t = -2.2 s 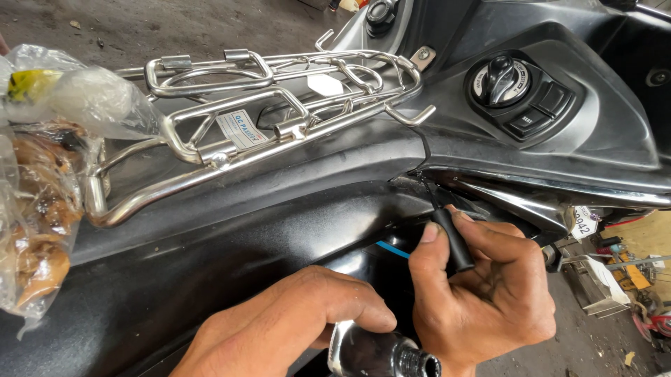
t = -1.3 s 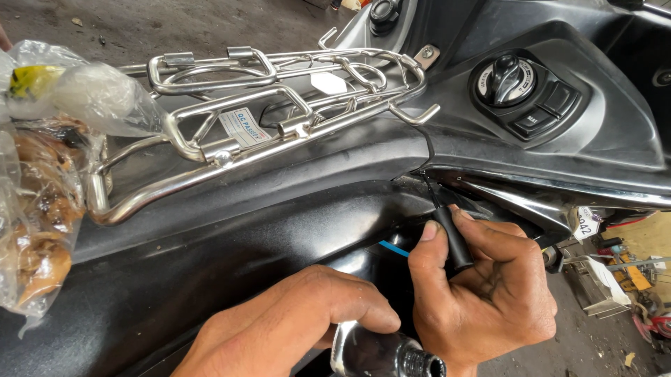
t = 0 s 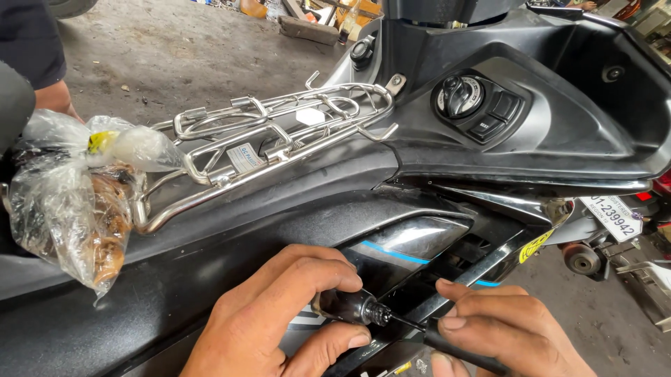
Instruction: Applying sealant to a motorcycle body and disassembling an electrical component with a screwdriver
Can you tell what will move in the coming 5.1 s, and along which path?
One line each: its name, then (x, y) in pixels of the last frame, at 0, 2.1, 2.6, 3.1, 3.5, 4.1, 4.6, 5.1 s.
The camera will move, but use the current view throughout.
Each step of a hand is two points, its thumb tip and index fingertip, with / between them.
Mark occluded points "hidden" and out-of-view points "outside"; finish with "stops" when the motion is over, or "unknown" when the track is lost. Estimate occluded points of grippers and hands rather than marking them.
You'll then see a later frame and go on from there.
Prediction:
small glass bottle of black sealant: (348, 306) hidden hidden outside hidden hidden hidden hidden
black brush cap: (453, 345) hidden hidden outside hidden hidden hidden hidden

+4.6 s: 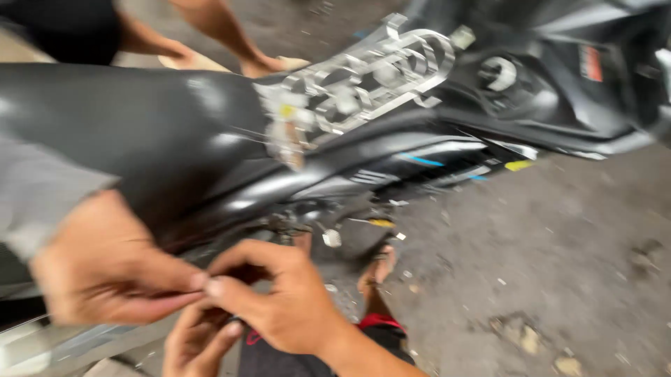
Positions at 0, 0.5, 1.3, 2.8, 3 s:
small glass bottle of black sealant: (319, 339) (376, 343) (374, 249) hidden hidden
black brush cap: (317, 327) (368, 339) hidden hidden hidden
black handlebar switch housing with cable: hidden (409, 219) (409, 219) (425, 251) (429, 259)
yellow-handled screwdriver: (379, 222) (379, 222) (389, 228) (446, 247) (446, 252)
left hand: (246, 330)/(236, 301) (381, 353)/(379, 335) (374, 250)/(374, 248) (423, 260)/(421, 247) (427, 268)/(421, 254)
right hand: (220, 282)/(218, 278) (462, 328)/(464, 334) (405, 237)/(408, 236) (437, 259)/(442, 246) (441, 262)/(438, 251)

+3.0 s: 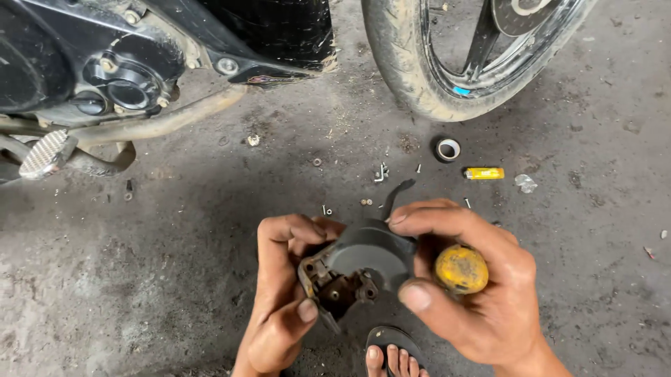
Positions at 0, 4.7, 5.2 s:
black handlebar switch housing with cable: (354, 270) (450, 351) (438, 331)
left hand: (319, 307)/(318, 242) (415, 338)/(477, 328) (404, 325)/(456, 308)

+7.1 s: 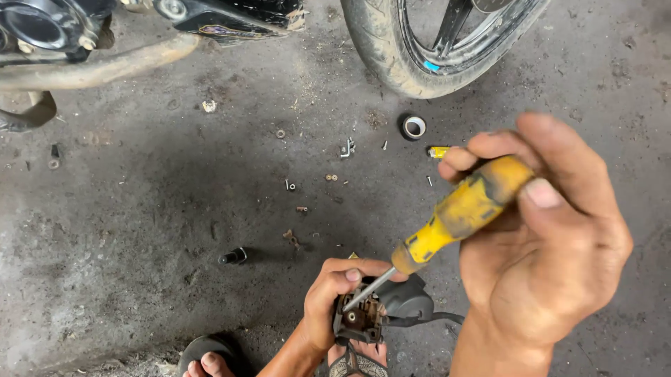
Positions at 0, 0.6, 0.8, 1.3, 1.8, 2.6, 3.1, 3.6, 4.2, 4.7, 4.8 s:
black handlebar switch housing with cable: (377, 309) (377, 303) (377, 303) (377, 302) (375, 300) (349, 294) (355, 292) (351, 263) (370, 273) (374, 284) (373, 286)
yellow-handled screwdriver: (440, 227) (430, 213) (432, 208) (437, 200) (417, 245) (389, 305) (401, 303) (468, 251) (464, 262) (472, 271) (473, 272)
left hand: (357, 276)/(401, 279) (354, 268)/(398, 271) (356, 267)/(398, 270) (357, 270)/(399, 273) (358, 269)/(400, 272) (352, 256)/(394, 260) (359, 256)/(399, 260) (337, 231)/(386, 228) (353, 249)/(376, 251) (353, 259)/(387, 256) (352, 263)/(388, 259)
right hand: (533, 194)/(521, 143) (468, 176)/(484, 120) (492, 191)/(488, 126) (470, 192)/(505, 121) (463, 322)/(474, 336) (351, 298)/(343, 305) (360, 297)/(346, 298) (410, 259)/(402, 232) (426, 239)/(411, 214) (438, 257)/(421, 224) (439, 262)/(422, 228)

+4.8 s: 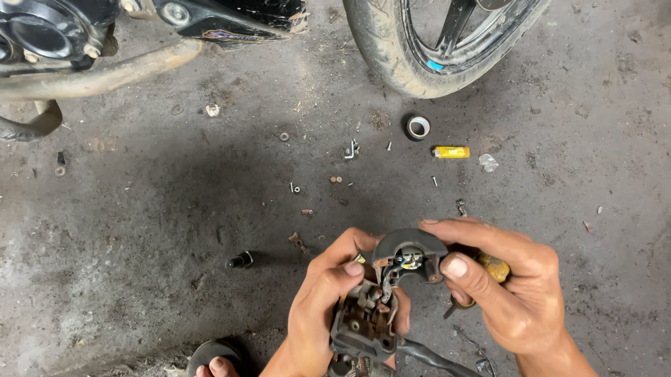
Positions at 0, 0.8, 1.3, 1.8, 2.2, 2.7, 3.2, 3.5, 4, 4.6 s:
black handlebar switch housing with cable: (383, 288) (390, 267) (405, 282) (343, 254) (355, 248) (363, 252) (363, 253) (357, 246) (356, 243) (350, 232)
yellow-handled screwdriver: (484, 272) (465, 277) (462, 290) (473, 266) (488, 352) (453, 324) (448, 319) (446, 317) (442, 316) (428, 328)
left hand: (361, 265)/(397, 260) (405, 302)/(370, 230) (406, 280)/(416, 228) (351, 243)/(350, 210) (373, 232)/(369, 215) (382, 237)/(376, 215) (380, 233)/(379, 216) (377, 233)/(372, 213) (372, 227)/(373, 213) (365, 225)/(358, 204)
right hand: (449, 262)/(430, 228) (429, 270)/(434, 218) (419, 265)/(435, 229) (482, 282)/(498, 284) (509, 336)/(498, 297) (473, 345)/(455, 306) (464, 345)/(448, 302) (463, 344)/(446, 296) (457, 344)/(439, 297) (439, 316)/(407, 295)

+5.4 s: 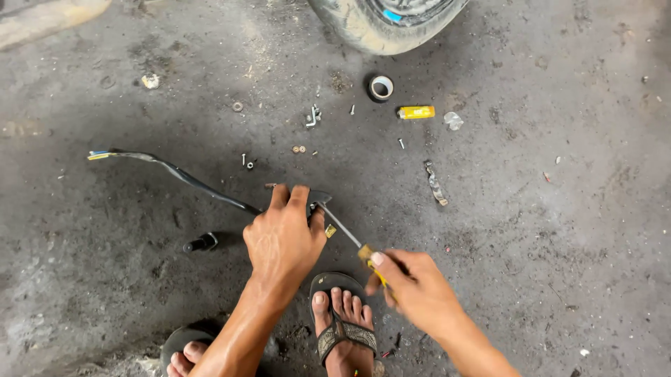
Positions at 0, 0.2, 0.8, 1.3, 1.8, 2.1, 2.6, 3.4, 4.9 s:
black handlebar switch housing with cable: (308, 204) (306, 202) (309, 200) (309, 198) (321, 202) (316, 203) (315, 205) (315, 205) (302, 169)
yellow-handled screwdriver: (372, 262) (379, 248) (365, 283) (365, 265) (369, 281) (340, 222) (339, 220) (338, 218) (357, 192)
left hand: (319, 216)/(300, 201) (316, 213)/(297, 201) (313, 213)/(303, 190) (315, 211)/(299, 196) (324, 216)/(310, 194) (322, 214)/(306, 198) (321, 214)/(305, 196) (322, 214)/(306, 193) (299, 183)/(296, 132)
right hand: (372, 258)/(365, 270) (365, 257)/(381, 251) (366, 264)/(339, 269) (361, 255)/(355, 257) (341, 248)/(337, 247) (346, 231)/(344, 243) (340, 228)/(339, 237) (338, 225)/(334, 221) (351, 200)/(354, 196)

